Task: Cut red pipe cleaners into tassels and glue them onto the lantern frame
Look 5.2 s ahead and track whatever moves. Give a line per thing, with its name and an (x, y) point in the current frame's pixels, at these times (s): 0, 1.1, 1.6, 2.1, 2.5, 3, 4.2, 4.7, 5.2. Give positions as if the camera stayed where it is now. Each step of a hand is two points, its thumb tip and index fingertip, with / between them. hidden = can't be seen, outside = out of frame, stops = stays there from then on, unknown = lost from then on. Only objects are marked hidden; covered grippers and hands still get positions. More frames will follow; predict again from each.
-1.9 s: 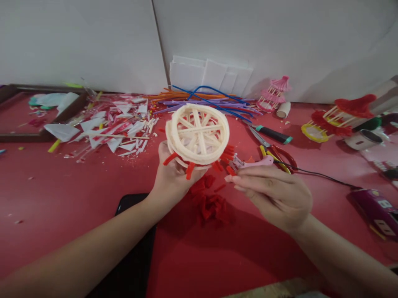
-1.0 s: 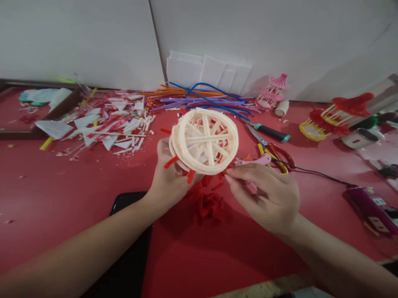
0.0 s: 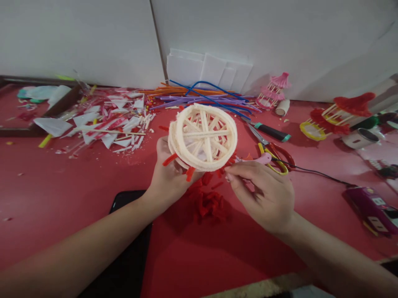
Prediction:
cream pipe-cleaner lantern frame: (203, 139) (206, 138) (208, 141) (210, 143) (211, 144) (205, 138) (201, 137) (208, 142) (210, 142)
short red pipe-cleaner piece: (217, 185) (217, 185) (223, 179) (230, 173) (225, 178) (223, 170) (222, 171) (225, 180) (225, 181)
right hand: (233, 174)/(224, 173) (232, 176)/(222, 175) (221, 183)/(218, 184) (237, 173)/(230, 176) (235, 174)/(229, 174) (235, 174)/(224, 172) (237, 178)/(233, 177) (235, 177)/(231, 182) (234, 178)/(230, 181)

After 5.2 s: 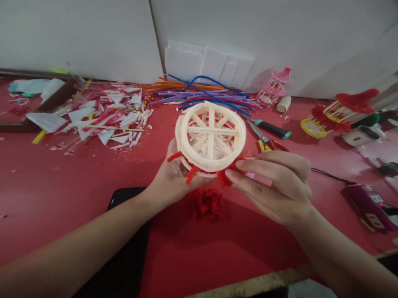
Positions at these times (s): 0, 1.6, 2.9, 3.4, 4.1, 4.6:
cream pipe-cleaner lantern frame: (210, 139) (218, 147) (221, 149) (221, 150) (218, 136) (218, 137)
left hand: (228, 178)/(204, 128) (219, 176)/(203, 145) (223, 180)/(204, 147) (224, 180)/(205, 146) (224, 174)/(213, 144) (213, 169)/(202, 144)
right hand: (234, 175)/(230, 179) (233, 176)/(245, 155) (233, 176)/(240, 157) (239, 171)/(240, 156) (247, 183)/(241, 164) (255, 176)/(251, 164)

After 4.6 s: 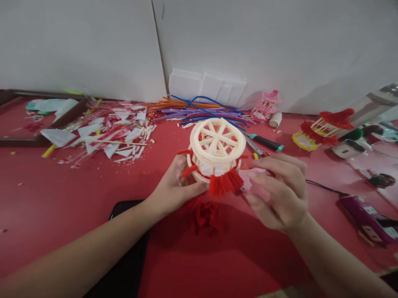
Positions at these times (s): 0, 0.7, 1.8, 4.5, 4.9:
cream pipe-cleaner lantern frame: (216, 151) (194, 141) (187, 147) (194, 150) (187, 145)
pink hot glue gun: (252, 181) (240, 177) (265, 201) hidden (250, 185)
left hand: (212, 181)/(202, 158) (185, 156)/(185, 156) (209, 180)/(195, 139) (213, 183)/(199, 137) (204, 176)/(189, 145)
right hand: (250, 188)/(245, 176) (255, 180)/(239, 170) (253, 198)/(247, 185) unknown

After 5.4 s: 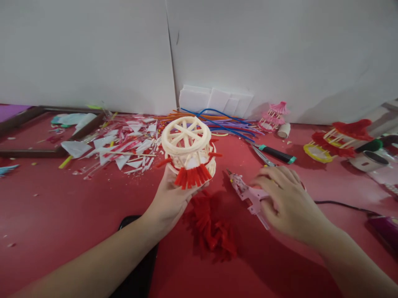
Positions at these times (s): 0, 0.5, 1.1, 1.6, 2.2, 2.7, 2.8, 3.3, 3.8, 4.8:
cream pipe-cleaner lantern frame: (188, 148) (192, 149) (221, 167) (224, 169) (224, 167) (223, 168) (223, 168) (224, 169) (224, 170) (205, 168)
short red pipe-cleaner piece: hidden hidden (247, 194) (242, 198) hidden hidden hidden hidden hidden (230, 196)
left hand: (210, 178)/(194, 156) (211, 178)/(195, 160) (233, 205)/(213, 155) (238, 207)/(214, 153) (236, 209)/(213, 151) (237, 209)/(215, 151) (236, 209)/(215, 152) (235, 208)/(216, 155) (236, 211)/(217, 155) (225, 203)/(216, 169)
right hand: (265, 198)/(251, 192) (239, 230)/(236, 235) (256, 198)/(252, 198) (254, 199)/(244, 197) (258, 200)/(249, 200) (255, 199)/(243, 199) (255, 200)/(242, 201) (254, 203)/(240, 203) (255, 204)/(240, 202) (268, 195)/(254, 183)

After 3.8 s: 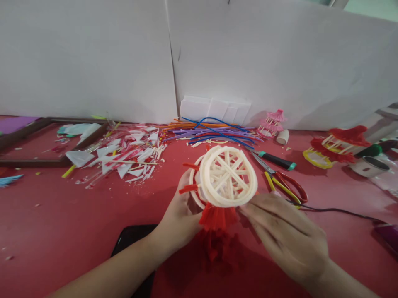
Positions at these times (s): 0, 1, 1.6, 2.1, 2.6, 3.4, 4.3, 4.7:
cream pipe-cleaner lantern frame: (225, 178) (206, 176) (197, 168) (202, 172) (204, 173) (200, 168) (208, 168) (209, 167)
pink hot glue gun: (255, 211) (255, 211) (271, 221) (291, 233) (290, 233) (290, 237) (289, 223) (290, 223)
short red pipe-cleaner piece: hidden (232, 204) (227, 192) (232, 197) (233, 199) (229, 192) (233, 193) (234, 192)
left hand: (238, 220)/(218, 163) (227, 211)/(217, 177) (221, 205)/(210, 174) (221, 206)/(216, 179) (222, 206)/(216, 173) (222, 203)/(212, 170) (223, 200)/(213, 171) (222, 201)/(215, 176)
right hand: (257, 212)/(242, 210) (271, 203)/(256, 190) unknown

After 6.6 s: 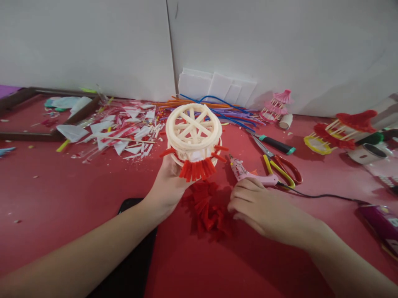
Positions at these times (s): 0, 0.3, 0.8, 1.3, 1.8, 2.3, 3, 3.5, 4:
cream pipe-cleaner lantern frame: (194, 136) (205, 140) (226, 154) (226, 153) (223, 152) (224, 153) (226, 155) (229, 157) (219, 156)
short red pipe-cleaner piece: (220, 158) (227, 165) (242, 186) (241, 185) (240, 184) (241, 185) (243, 188) (244, 191) (241, 190)
short red pipe-cleaner piece: hidden (245, 191) (245, 181) (244, 181) hidden hidden hidden hidden hidden
left hand: (212, 173)/(198, 144) (221, 181)/(207, 142) (235, 195)/(220, 142) (234, 195)/(220, 146) (235, 196)/(223, 149) (236, 195)/(223, 148) (239, 197)/(230, 147) (238, 196)/(227, 148) (234, 193)/(230, 162)
right hand: (237, 214)/(236, 220) (250, 192)/(246, 195) (255, 187)/(251, 183) (255, 182)/(247, 187) (254, 185)/(245, 184) (252, 179)/(251, 187) (253, 184)/(247, 185) (256, 189)/(249, 184) (264, 193)/(254, 186)

